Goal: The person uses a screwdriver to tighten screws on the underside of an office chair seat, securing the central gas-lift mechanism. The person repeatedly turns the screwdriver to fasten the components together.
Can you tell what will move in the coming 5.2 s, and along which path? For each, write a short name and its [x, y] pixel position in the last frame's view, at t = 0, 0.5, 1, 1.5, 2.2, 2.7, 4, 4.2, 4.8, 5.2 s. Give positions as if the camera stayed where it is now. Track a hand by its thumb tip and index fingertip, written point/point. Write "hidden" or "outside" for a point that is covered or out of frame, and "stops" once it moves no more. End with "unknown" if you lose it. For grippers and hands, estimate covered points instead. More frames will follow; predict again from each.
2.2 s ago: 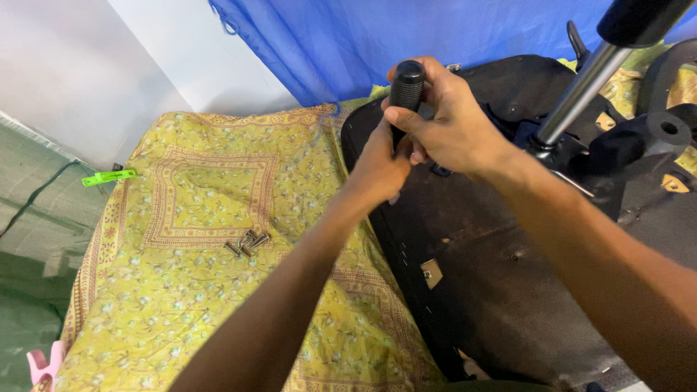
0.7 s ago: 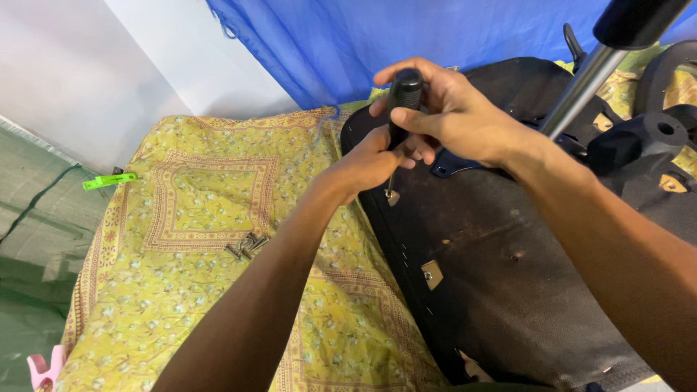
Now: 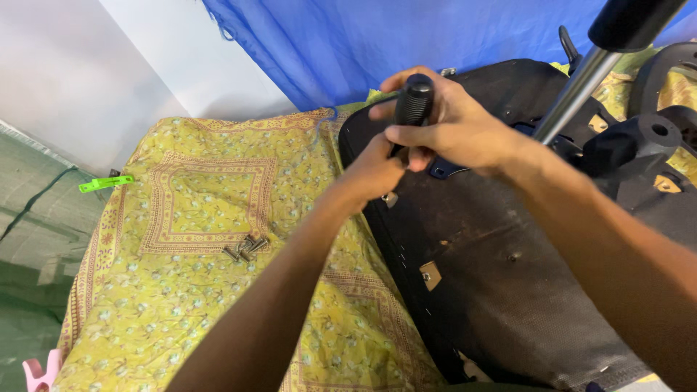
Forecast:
black-handled screwdriver: [412, 112] [405, 115] [401, 105] [405, 110] [399, 105] [418, 116] [404, 111] [410, 109] [403, 113] [406, 118]
left hand: [418, 152]/[424, 155] [422, 152]/[409, 139] [405, 151]/[400, 155] [423, 145]/[406, 126] [417, 146]/[400, 118] [422, 148]/[429, 161] [417, 155]/[399, 124] [423, 150]/[427, 128] [421, 147]/[406, 118] [405, 159]/[422, 158]
right hand: [392, 132]/[385, 94] [377, 128]/[404, 105] [381, 119]/[375, 97] [376, 121]/[413, 108] [373, 121]/[388, 92] [393, 137]/[390, 105] [375, 122]/[400, 94] [378, 123]/[406, 97] [377, 130]/[399, 99] [394, 138]/[383, 105]

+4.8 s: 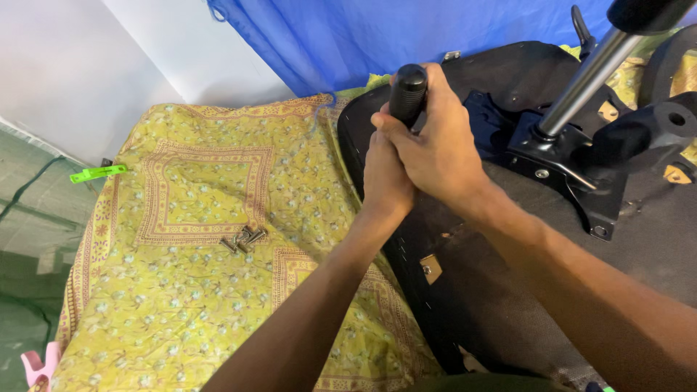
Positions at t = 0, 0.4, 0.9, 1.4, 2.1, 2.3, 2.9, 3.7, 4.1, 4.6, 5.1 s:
black-handled screwdriver: [405, 102] [408, 108] [417, 106] [414, 95] [408, 105] [402, 96] [403, 97] [404, 100] [391, 108] [406, 97] [408, 104]
left hand: [424, 138]/[408, 108] [408, 151]/[425, 149] [428, 139]/[419, 129] [423, 133]/[419, 117] [420, 143]/[425, 153] [411, 142]/[411, 142] [415, 141]/[419, 150] [411, 145]/[412, 154] [420, 140]/[414, 139] [416, 143]/[418, 136] [419, 148]/[424, 142]
right hand: [378, 121]/[401, 88] [396, 129]/[384, 94] [382, 114]/[419, 92] [390, 107]/[404, 88] [394, 121]/[379, 94] [376, 112]/[385, 86] [386, 112]/[380, 92] [387, 116]/[383, 95] [362, 116]/[388, 90] [379, 116]/[387, 106] [374, 114]/[385, 114]

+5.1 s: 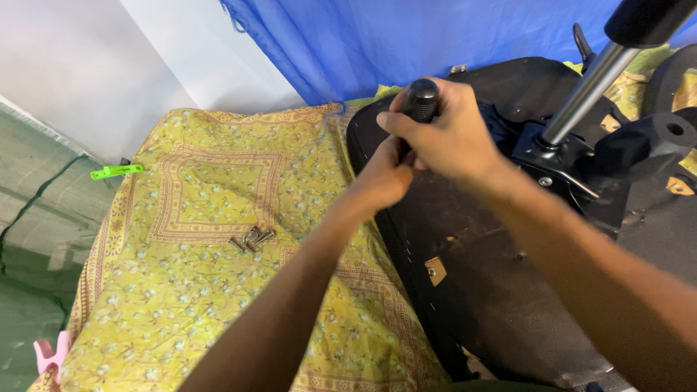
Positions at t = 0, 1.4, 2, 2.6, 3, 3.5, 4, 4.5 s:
black-handled screwdriver: [416, 110] [399, 99] [413, 106] [411, 108] [411, 93] [421, 100] [408, 105] [411, 104]
left hand: [425, 153]/[431, 148] [420, 144]/[392, 104] [428, 142]/[429, 148] [420, 140]/[415, 122] [423, 137]/[425, 120] [429, 138]/[431, 128] [424, 136]/[402, 112] [417, 147]/[422, 136]
right hand: [383, 119]/[394, 119] [377, 112]/[389, 77] [401, 124]/[392, 86] [391, 122]/[400, 95] [388, 104]/[396, 80] [389, 112]/[401, 98] [379, 112]/[403, 81] [392, 121]/[387, 90]

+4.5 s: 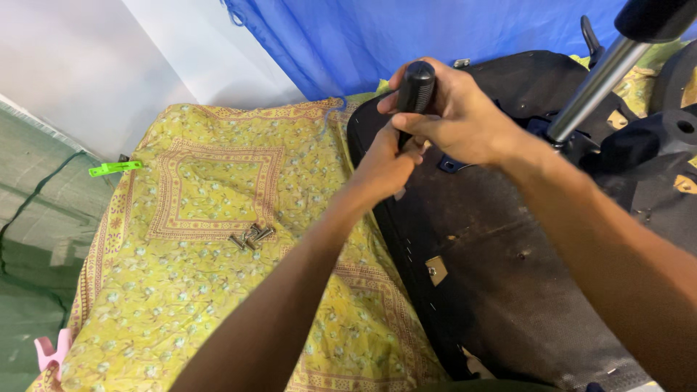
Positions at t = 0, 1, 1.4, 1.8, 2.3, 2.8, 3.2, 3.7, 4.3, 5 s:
left hand: [420, 144]/[425, 133] [430, 138]/[411, 117] [426, 142]/[426, 147] [420, 142]/[407, 127] [414, 148]/[415, 146] [424, 141]/[410, 111] [418, 146]/[417, 140] [421, 147]/[421, 143] [436, 144]/[399, 116] [433, 141]/[410, 116]
right hand: [395, 118]/[389, 86] [386, 114]/[408, 89] [407, 124]/[395, 95] [382, 121]/[406, 103] [399, 129]/[389, 98] [381, 119]/[400, 95] [394, 119]/[392, 94] [386, 117]/[389, 99] [378, 83]/[403, 73] [381, 88]/[397, 72]

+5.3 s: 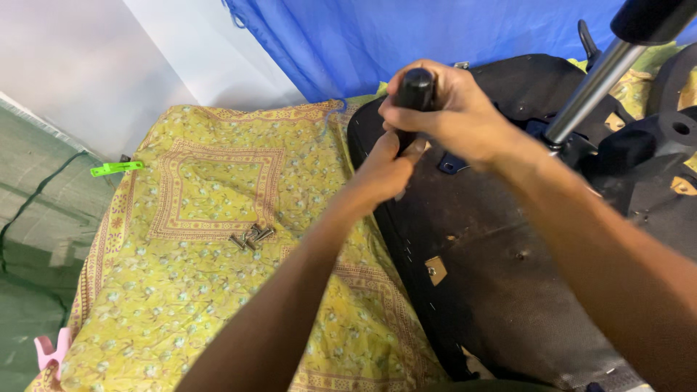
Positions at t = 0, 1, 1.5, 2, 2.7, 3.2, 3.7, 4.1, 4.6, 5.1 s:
left hand: [423, 144]/[414, 150] [419, 143]/[425, 147] [425, 133]/[404, 120] [423, 139]/[424, 136] [418, 149]/[416, 155] [437, 137]/[412, 120] [418, 135]/[409, 118] [427, 135]/[405, 107] [429, 141]/[403, 126] [426, 144]/[426, 151]
right hand: [388, 117]/[389, 97] [393, 125]/[384, 94] [373, 115]/[403, 83] [388, 114]/[385, 84] [402, 124]/[388, 95] [387, 105]/[413, 74] [378, 106]/[382, 77] [378, 96]/[398, 68] [388, 101]/[406, 65] [405, 121]/[393, 86]

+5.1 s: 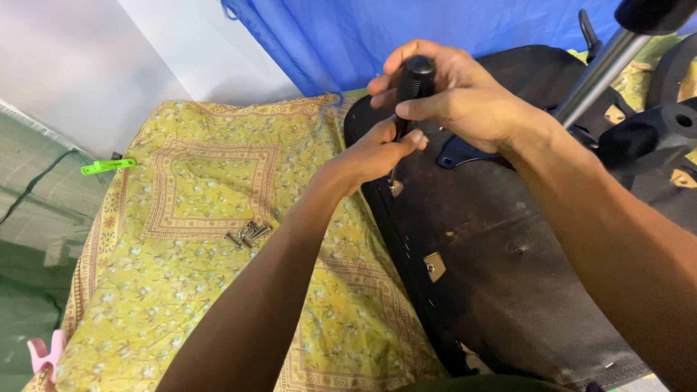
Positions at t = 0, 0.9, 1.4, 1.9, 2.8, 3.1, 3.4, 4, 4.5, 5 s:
black-handled screwdriver: [413, 91] [405, 85] [400, 88] [397, 88] [395, 89] [401, 90] [407, 99] [410, 90] [401, 91] [408, 100]
left hand: [424, 136]/[424, 142] [417, 132]/[417, 131] [432, 126]/[398, 116] [418, 122]/[406, 105] [417, 120]/[401, 101] [426, 127]/[404, 112] [418, 139]/[422, 144] [424, 121]/[408, 102] [424, 122]/[407, 100] [422, 139]/[426, 140]
right hand: [404, 111]/[391, 74] [394, 102]/[387, 67] [379, 99]/[409, 62] [371, 103]/[384, 58] [372, 106]/[380, 62] [376, 106]/[410, 65] [400, 124]/[384, 78] [381, 93]/[407, 57] [371, 101]/[391, 59] [403, 124]/[388, 74]

